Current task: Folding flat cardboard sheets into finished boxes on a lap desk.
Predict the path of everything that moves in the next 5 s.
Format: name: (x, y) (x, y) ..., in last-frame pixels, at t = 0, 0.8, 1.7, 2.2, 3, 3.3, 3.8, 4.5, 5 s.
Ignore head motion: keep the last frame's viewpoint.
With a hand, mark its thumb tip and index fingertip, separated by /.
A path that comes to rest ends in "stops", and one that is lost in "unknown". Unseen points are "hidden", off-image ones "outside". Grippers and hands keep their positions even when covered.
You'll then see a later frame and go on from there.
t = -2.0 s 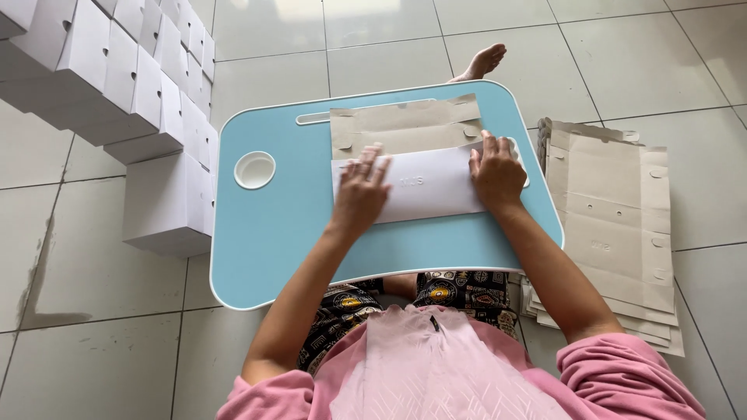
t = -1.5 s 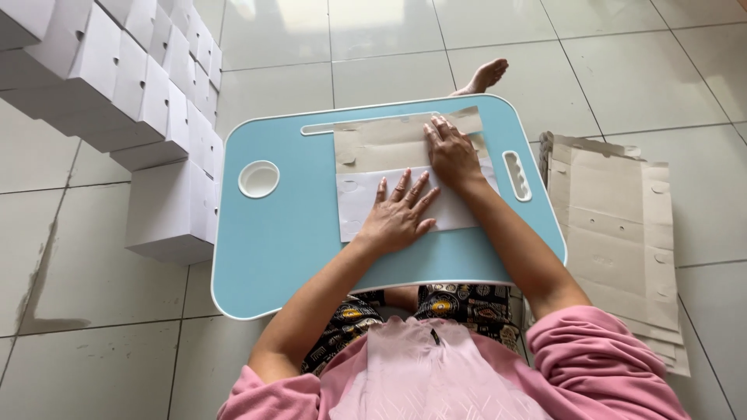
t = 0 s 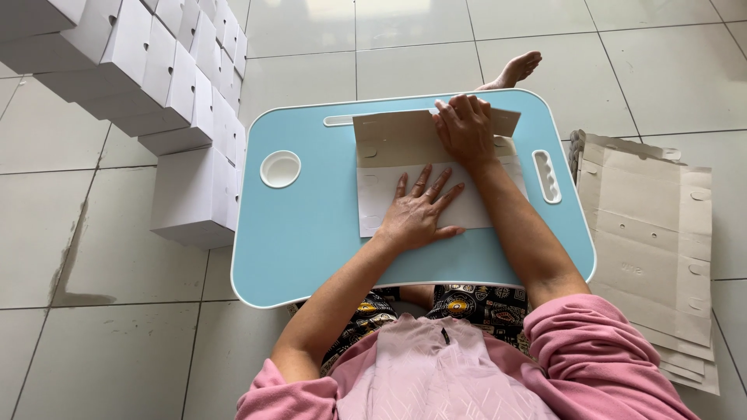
white and brown cardboard box blank: (437, 174) (426, 174) (421, 173) (421, 173) (417, 173) (416, 172) (418, 171) stops
left hand: (460, 230)/(462, 186) (430, 190)/(419, 162) (394, 159)/(385, 136) (438, 164)/(436, 138) (371, 153)/(360, 131) (370, 153)/(360, 130) (367, 154)/(359, 130) (367, 154)/(361, 130) (449, 195)/(450, 165)
right hand: (432, 115)/(436, 105) (421, 135)/(422, 137) (423, 152)/(438, 130) (439, 151)/(439, 129) (375, 162)/(372, 140) (427, 142)/(430, 121) (373, 181)/(370, 155) (434, 143)/(441, 119) (448, 143)/(456, 120)

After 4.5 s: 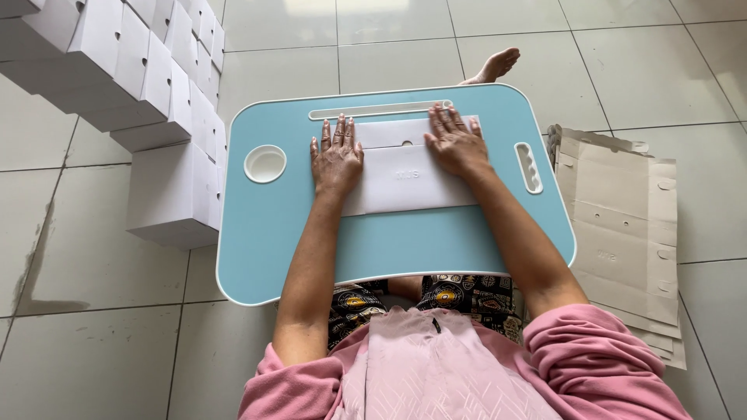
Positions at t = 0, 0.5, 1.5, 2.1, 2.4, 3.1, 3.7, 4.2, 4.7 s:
left hand: (357, 146)/(350, 122) (440, 187)/(440, 157) (360, 161)/(350, 137) (419, 167)/(416, 140) (388, 149)/(377, 125) (367, 145)/(356, 122) (414, 169)/(408, 140) (373, 152)/(360, 130) (371, 154)/(359, 129)
right hand: (425, 135)/(430, 111) (438, 135)/(445, 112) (371, 159)/(371, 136) (444, 134)/(452, 111) (445, 136)/(453, 113) (417, 136)/(426, 113) (435, 132)/(445, 110) (378, 179)/(376, 153) (412, 157)/(416, 130)

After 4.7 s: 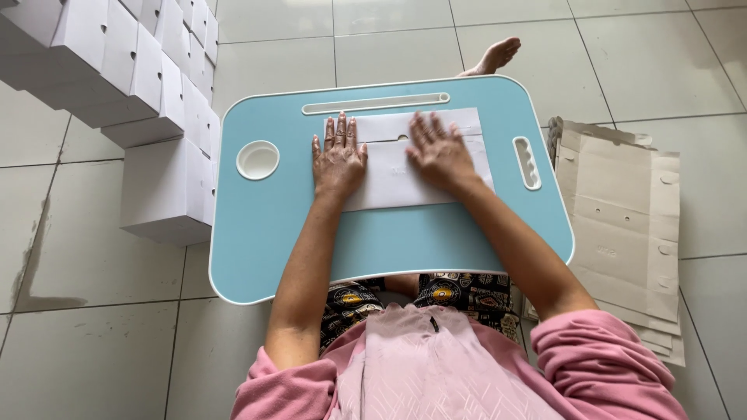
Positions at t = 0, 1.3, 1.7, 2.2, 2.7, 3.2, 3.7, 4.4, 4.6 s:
left hand: (365, 146)/(352, 121) (406, 165)/(405, 137) (404, 153)/(398, 127) (354, 141)/(341, 116) (355, 139)/(344, 115) (421, 150)/(415, 123) (338, 132)/(329, 110) (366, 133)/(365, 114) (375, 142)/(370, 122)
right hand: (406, 149)/(410, 121) (424, 131)/(437, 107) (420, 130)/(427, 109) (430, 126)/(443, 105) (404, 127)/(413, 102) (427, 119)/(438, 96) (420, 129)/(429, 131) (417, 125)/(434, 123) (419, 129)/(436, 129)

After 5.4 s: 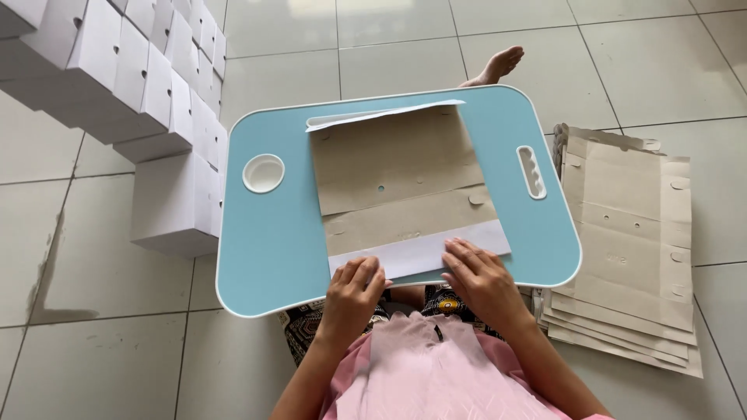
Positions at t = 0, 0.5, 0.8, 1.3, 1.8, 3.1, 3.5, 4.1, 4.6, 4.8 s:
white and brown cardboard box blank: (403, 192) (402, 189) (400, 188) (402, 188) (402, 192) (396, 187) (396, 185) (395, 185) stops
left hand: (391, 276)/(384, 270) (365, 269)/(353, 250) (364, 289)/(349, 249) (335, 280)/(341, 248) (335, 272)/(309, 248) (408, 296)/(445, 261) stops
right hand: (443, 272)/(440, 252) (462, 237)/(468, 208) (477, 234)/(483, 203) (502, 254)/(487, 225) (489, 249)/(501, 220) (484, 251)/(474, 231) (473, 176)/(473, 152) (477, 169)/(477, 154) (467, 156)/(473, 139) (441, 155)/(428, 148)

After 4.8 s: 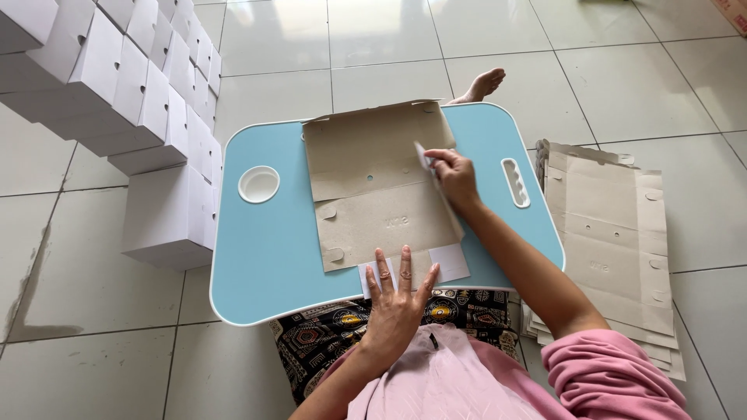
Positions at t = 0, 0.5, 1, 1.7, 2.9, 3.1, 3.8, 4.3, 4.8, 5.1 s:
white and brown cardboard box blank: (388, 190) (385, 189) (386, 191) (400, 189) (398, 202) (398, 203) (400, 201) stops
left hand: (404, 302)/(439, 266) (412, 301)/(423, 256) (322, 236)/(318, 202) (421, 199)/(412, 162) (436, 222)/(430, 194) (387, 170)/(393, 161) (358, 158)/(366, 142) (361, 152)/(362, 130) (373, 152)/(365, 130) (373, 148)/(364, 126)
right hand: (437, 163)/(424, 156) (415, 174)/(409, 154) (416, 174)/(409, 155) (427, 168)/(416, 152) (418, 140)/(415, 131) (414, 144)/(408, 126) (417, 146)/(407, 122) (416, 141)/(435, 101) (413, 137)/(429, 89) (401, 133)/(410, 113)

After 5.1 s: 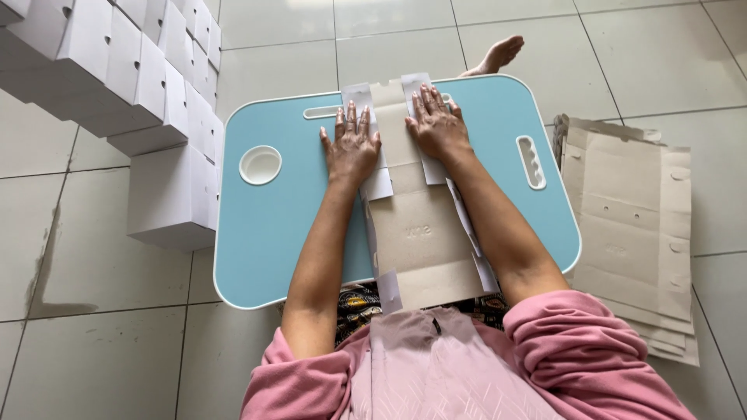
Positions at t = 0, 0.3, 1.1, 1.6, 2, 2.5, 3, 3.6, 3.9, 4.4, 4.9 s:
white and brown cardboard box blank: (407, 189) (410, 194) (398, 177) (395, 176) (395, 178) (391, 183) (393, 186) (394, 190) (395, 193) (394, 199) (411, 186)
left hand: (375, 135)/(366, 111) (374, 140)/(364, 116) (355, 165)/(354, 145) (384, 238)/(373, 208) (383, 238)/(373, 208) (389, 271)/(380, 240) (387, 301)/(379, 277) (375, 283)/(368, 261) (360, 276)/(359, 263) (349, 272)/(351, 252) (382, 262)/(379, 241)
right hand: (405, 119)/(414, 96) (427, 107)/(424, 95) (430, 164)/(430, 140) (432, 156)/(430, 134) (465, 246)/(454, 219) (456, 285)/(459, 254) (455, 292)/(462, 262) (452, 284)/(447, 263) (442, 291)/(441, 277) (458, 257)/(475, 267) (448, 245)/(469, 270)

